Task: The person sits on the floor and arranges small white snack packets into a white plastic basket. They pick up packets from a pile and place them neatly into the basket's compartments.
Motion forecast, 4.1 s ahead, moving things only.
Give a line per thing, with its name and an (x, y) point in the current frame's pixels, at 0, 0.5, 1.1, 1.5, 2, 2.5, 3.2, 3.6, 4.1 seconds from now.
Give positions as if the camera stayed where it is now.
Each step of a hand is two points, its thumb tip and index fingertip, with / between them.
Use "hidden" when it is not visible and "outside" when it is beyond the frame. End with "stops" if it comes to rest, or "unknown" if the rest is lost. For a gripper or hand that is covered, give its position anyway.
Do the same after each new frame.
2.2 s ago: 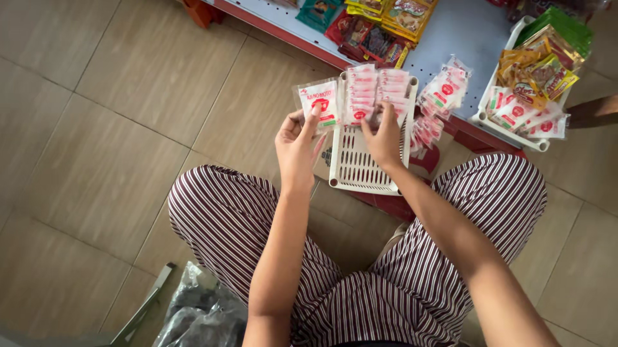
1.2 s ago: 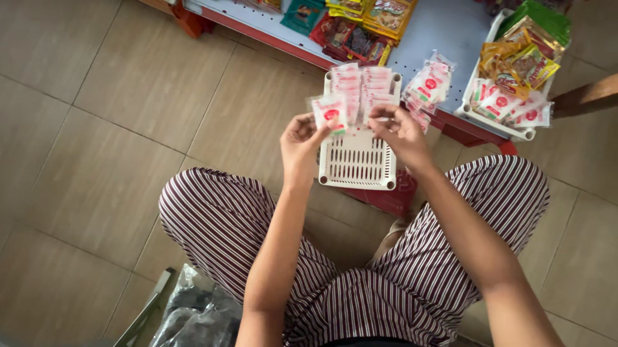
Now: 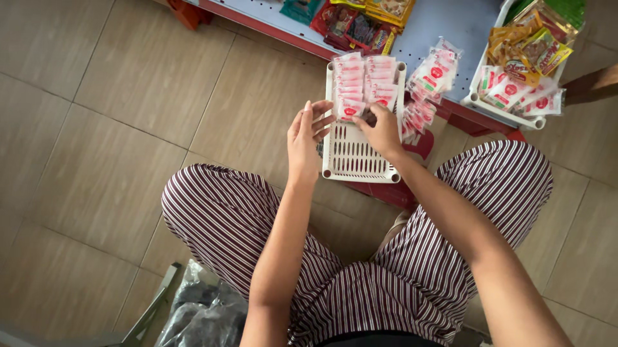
white Ajinomoto packet with red logo: hidden hidden hidden hidden (429, 106) (402, 127) (349, 104) stops
white Ajinomoto packet with red logo: hidden hidden hidden hidden hidden (404, 146) (401, 105) (387, 107) (384, 110)
left hand: (307, 107)/(324, 105) (307, 108)/(325, 105) (316, 110)/(333, 108) (341, 116)/(355, 115) (346, 119)/(359, 119) (391, 143)/(390, 139) (338, 112)/(336, 108) stops
right hand: (353, 119)/(364, 114) (350, 118)/(366, 110) (387, 107)/(412, 82) (423, 132)/(426, 102) (441, 112)/(443, 106) (419, 123)/(412, 116) (414, 94)/(412, 94) (394, 102)/(398, 101) (380, 124)/(392, 108)

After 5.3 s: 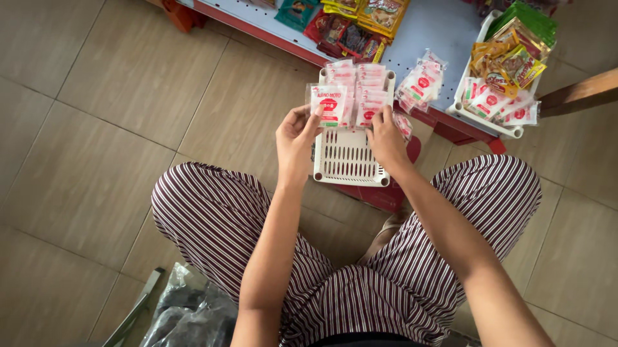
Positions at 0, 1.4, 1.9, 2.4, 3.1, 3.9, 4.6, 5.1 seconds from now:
white Ajinomoto packet with red logo: (328, 105) (329, 106) (333, 106) (375, 118) (377, 120) (378, 117) stops
left hand: (317, 111)/(318, 107) (318, 112)/(319, 107) (321, 112)/(322, 108) (340, 118)/(346, 115) (356, 136)/(354, 127) (347, 133)/(344, 124) (354, 135)/(357, 129) (355, 134)/(356, 129)
right hand: (366, 131)/(374, 116) (348, 139)/(336, 128) (358, 127)/(356, 111) (374, 133)/(375, 129) (372, 131)/(387, 110) (369, 141)/(368, 125) (368, 143)/(370, 126) (418, 110)/(422, 90)

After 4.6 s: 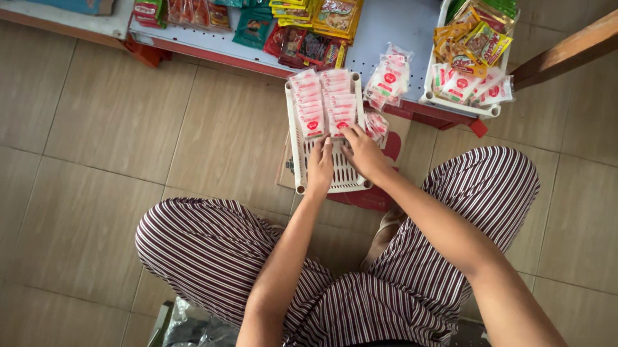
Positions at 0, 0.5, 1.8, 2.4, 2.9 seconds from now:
white Ajinomoto packet with red logo: hidden hidden (391, 112) (389, 116) (360, 138)
left hand: (328, 142)/(330, 135) (328, 141)/(330, 135) (302, 132)/(316, 126) (307, 134)/(321, 130) (345, 147)/(342, 138)
right hand: (342, 147)/(340, 131) (382, 108)/(382, 88) (404, 106)/(406, 106) (403, 113)/(403, 109) (370, 127)/(366, 127)

